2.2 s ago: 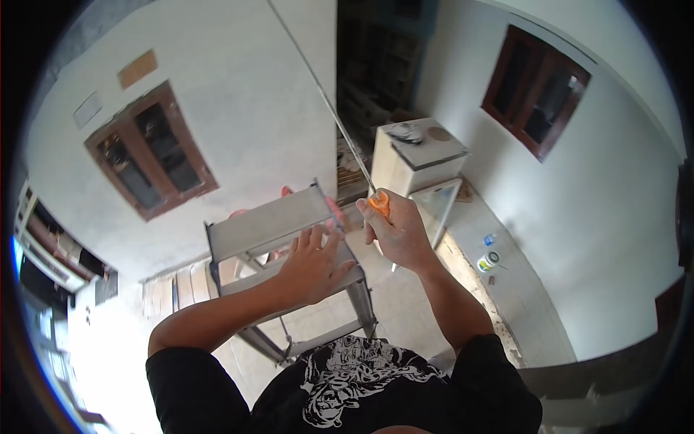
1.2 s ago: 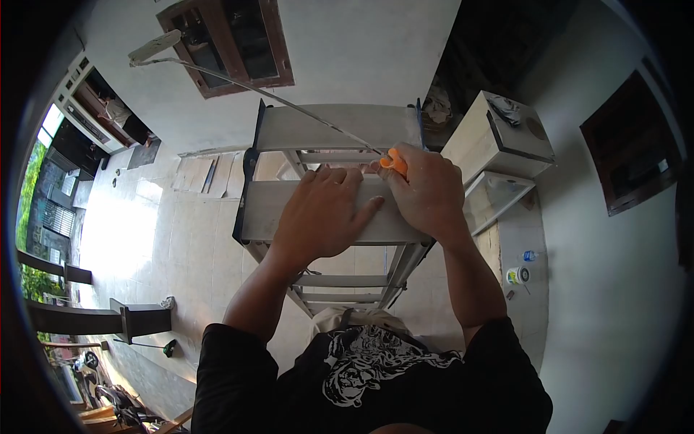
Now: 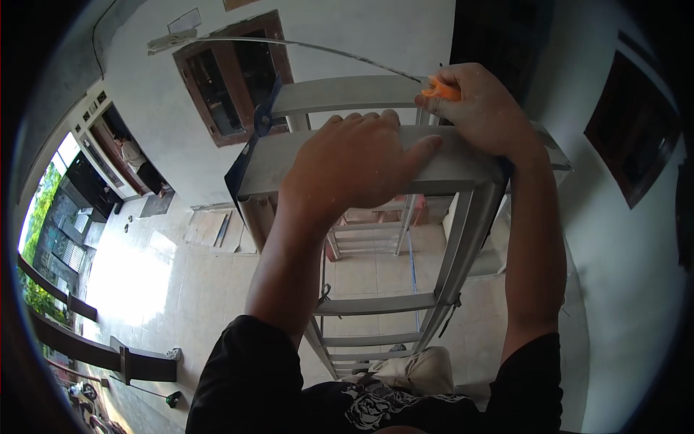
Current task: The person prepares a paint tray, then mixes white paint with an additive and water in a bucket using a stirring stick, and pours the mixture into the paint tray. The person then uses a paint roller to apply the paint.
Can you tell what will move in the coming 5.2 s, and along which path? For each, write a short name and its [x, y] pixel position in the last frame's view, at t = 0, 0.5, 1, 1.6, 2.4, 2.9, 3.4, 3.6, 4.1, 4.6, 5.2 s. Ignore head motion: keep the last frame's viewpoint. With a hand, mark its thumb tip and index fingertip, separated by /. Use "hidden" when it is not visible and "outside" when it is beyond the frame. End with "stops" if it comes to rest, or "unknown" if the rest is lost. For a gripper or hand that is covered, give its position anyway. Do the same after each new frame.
paint roller with orange handle: [325, 49] [383, 33] [414, 75] [473, 160] [387, 272] [400, 291] [397, 323] [399, 348] [326, 382] [250, 329] [250, 292]
left hand: [425, 138]/[381, 139] [433, 135]/[385, 147] [430, 138]/[383, 154] [411, 285]/[400, 280] [401, 302]/[379, 306] [408, 315]/[378, 309] [406, 319]/[381, 310] [397, 332]/[387, 319] [327, 400]/[326, 398] [261, 364]/[263, 365] [246, 319]/[249, 321]
right hand: [417, 104]/[439, 93] [485, 125]/[502, 115] [466, 178]/[490, 148] [466, 197]/[486, 176] [411, 312]/[423, 301] [398, 330]/[408, 323] [392, 349]/[399, 343] [387, 364]/[396, 358] [322, 399]/[323, 395] [254, 349]/[258, 355] [250, 301]/[250, 306]

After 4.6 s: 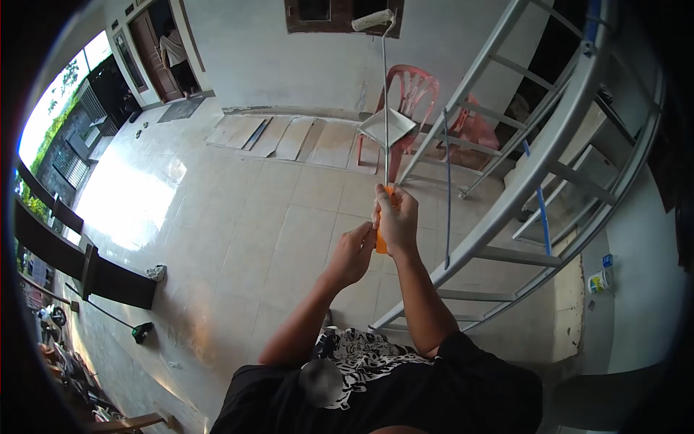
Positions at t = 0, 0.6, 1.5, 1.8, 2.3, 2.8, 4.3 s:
paint roller with orange handle: [386, 136] [340, 134] [376, 98] [376, 107] [377, 131] [377, 132] [356, 121]
white paint tray: [387, 128] [387, 128] [387, 128] [387, 128] [387, 128] [387, 127] [371, 117]
left hand: [372, 234]/[371, 237] [326, 170]/[325, 179] [367, 99]/[364, 107] [364, 109]/[361, 115] [360, 139]/[358, 141] [368, 131]/[370, 128] [351, 103]/[348, 109]
right hand: [378, 185]/[379, 201] [331, 152]/[331, 158] [373, 104]/[369, 106] [371, 113]/[368, 115] [366, 134]/[370, 138] [379, 134]/[386, 137] [374, 123]/[382, 128]

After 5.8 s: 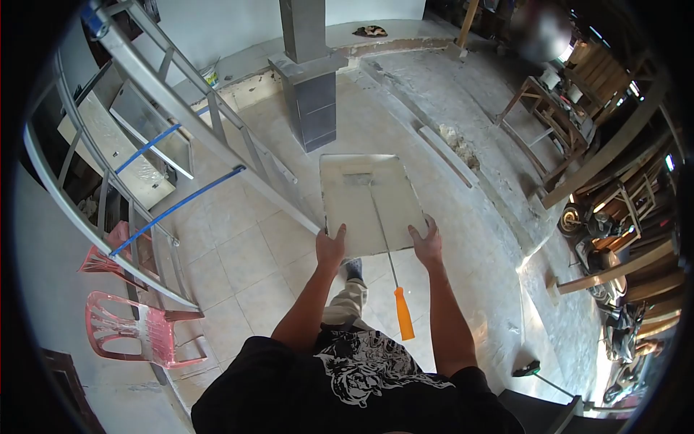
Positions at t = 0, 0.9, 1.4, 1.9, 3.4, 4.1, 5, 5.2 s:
paint roller with orange handle: [387, 247] [329, 99] [305, 71] [265, 73] [210, 73] [206, 67] [180, 87] [181, 89]
white paint tray: [371, 203] [305, 87] [280, 67] [242, 71] [194, 83] [196, 70] [174, 89] [175, 91]
left hand: [343, 226]/[335, 229] [299, 94]/[291, 103] [280, 67]/[271, 77] [238, 73]/[234, 83] [195, 79]/[193, 87] [189, 73]/[187, 78] [167, 95]/[167, 98] [168, 95]/[167, 98]
right hand: [411, 227]/[424, 214] [341, 86]/[342, 81] [310, 61]/[310, 58] [268, 60]/[268, 59] [211, 66]/[211, 67] [211, 58]/[213, 59] [186, 78]/[187, 79] [187, 81]/[188, 82]

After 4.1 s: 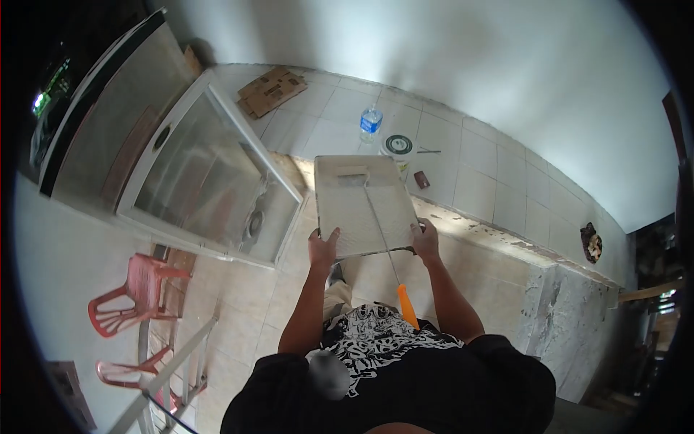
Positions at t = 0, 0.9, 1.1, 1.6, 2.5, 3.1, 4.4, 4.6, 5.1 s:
paint roller with orange handle: [385, 244] [327, 147] stops
white paint tray: [364, 205] [317, 135] [321, 129] stops
round white and green bucket lid: [399, 145] [399, 145] [399, 145] [399, 145] [399, 145] [403, 148] [430, 131] [457, 140] [458, 179]
left hand: [338, 231]/[328, 230] [294, 140]/[292, 144] [299, 128]/[297, 132] [306, 132]/[299, 133] [336, 144]/[336, 138] [391, 155]/[386, 144] [414, 138]/[412, 130] [442, 146]/[441, 141] [453, 178]/[455, 175]
right hand: [412, 225]/[414, 222] [350, 132]/[350, 134] [350, 129]/[352, 130] [342, 132]/[351, 130] [357, 149]/[367, 146] [409, 163]/[420, 166] [442, 140]/[446, 139] [461, 150]/[464, 148] [458, 181]/[459, 181]

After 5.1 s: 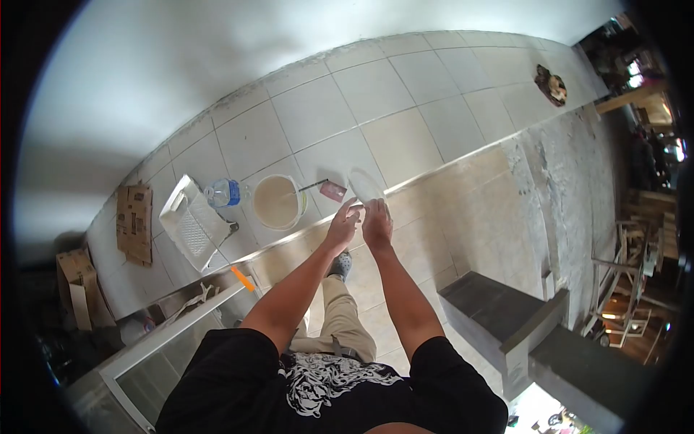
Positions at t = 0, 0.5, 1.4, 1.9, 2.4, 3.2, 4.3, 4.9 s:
white paint bucket with green label: [278, 202] [278, 202] [278, 202] [276, 207] [247, 242] [178, 232] [182, 226] [182, 225]
round white and green bucket lid: [367, 188] [341, 181] [345, 174] stops
left hand: [359, 213]/[358, 198] [330, 207]/[329, 195] [300, 231]/[291, 216] [270, 212]/[270, 214] [205, 254]/[204, 258] [147, 261]/[141, 254] [148, 234]/[145, 232] [148, 233]/[145, 231]
right hand: [367, 207]/[368, 204] [337, 195]/[336, 191] [299, 221]/[297, 212] [303, 214]/[306, 206] [275, 231]/[282, 234] [193, 237]/[193, 249] [185, 220]/[190, 231] [182, 219]/[188, 228]

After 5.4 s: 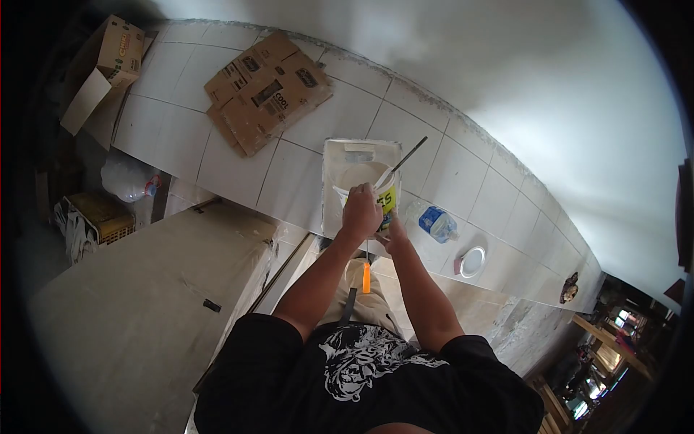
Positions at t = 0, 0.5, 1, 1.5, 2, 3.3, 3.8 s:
left hand: [377, 204]/[371, 190] [383, 199]/[377, 186] [396, 192]/[383, 179] [397, 188]/[381, 176] [395, 190]/[379, 178] [396, 191]/[380, 181] [407, 194]/[389, 186]
right hand: [392, 207]/[381, 214] [394, 206]/[385, 213] [399, 202]/[388, 209] [403, 202]/[396, 211] [399, 204]/[391, 210] [385, 215]/[387, 214] [396, 209]/[387, 208]

